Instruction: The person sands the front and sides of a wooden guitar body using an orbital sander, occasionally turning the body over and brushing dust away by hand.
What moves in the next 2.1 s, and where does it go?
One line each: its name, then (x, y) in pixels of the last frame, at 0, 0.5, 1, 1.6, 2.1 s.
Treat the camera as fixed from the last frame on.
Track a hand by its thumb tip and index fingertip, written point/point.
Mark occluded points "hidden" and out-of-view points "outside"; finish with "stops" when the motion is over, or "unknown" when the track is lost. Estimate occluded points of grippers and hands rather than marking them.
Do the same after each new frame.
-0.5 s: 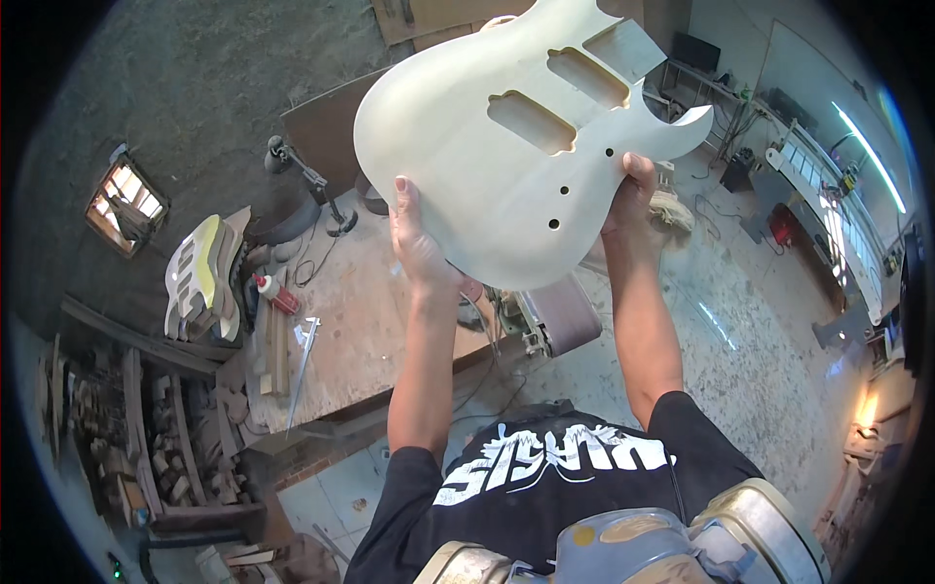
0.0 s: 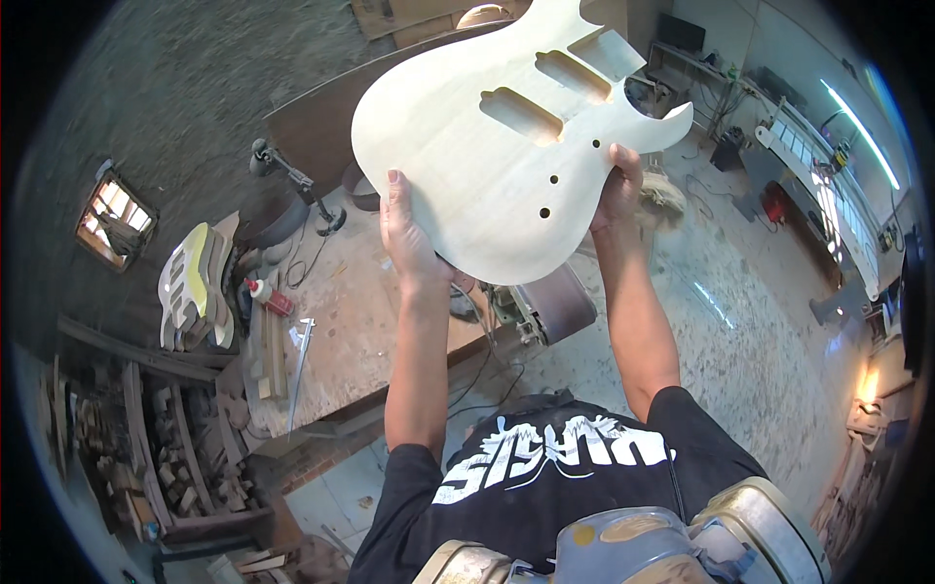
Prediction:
pale wooden guitar body: (504, 134) (520, 138) (526, 136) (551, 116) (553, 117)
left hand: (391, 175)/(412, 158) (409, 172)/(428, 157) (408, 172)/(431, 153) (424, 184)/(452, 158) (427, 180)/(451, 157)
right hand: (617, 149)/(580, 113) (631, 168)/(598, 135) (642, 178)/(612, 128) (708, 190)/(634, 119) (696, 169)/(630, 115)

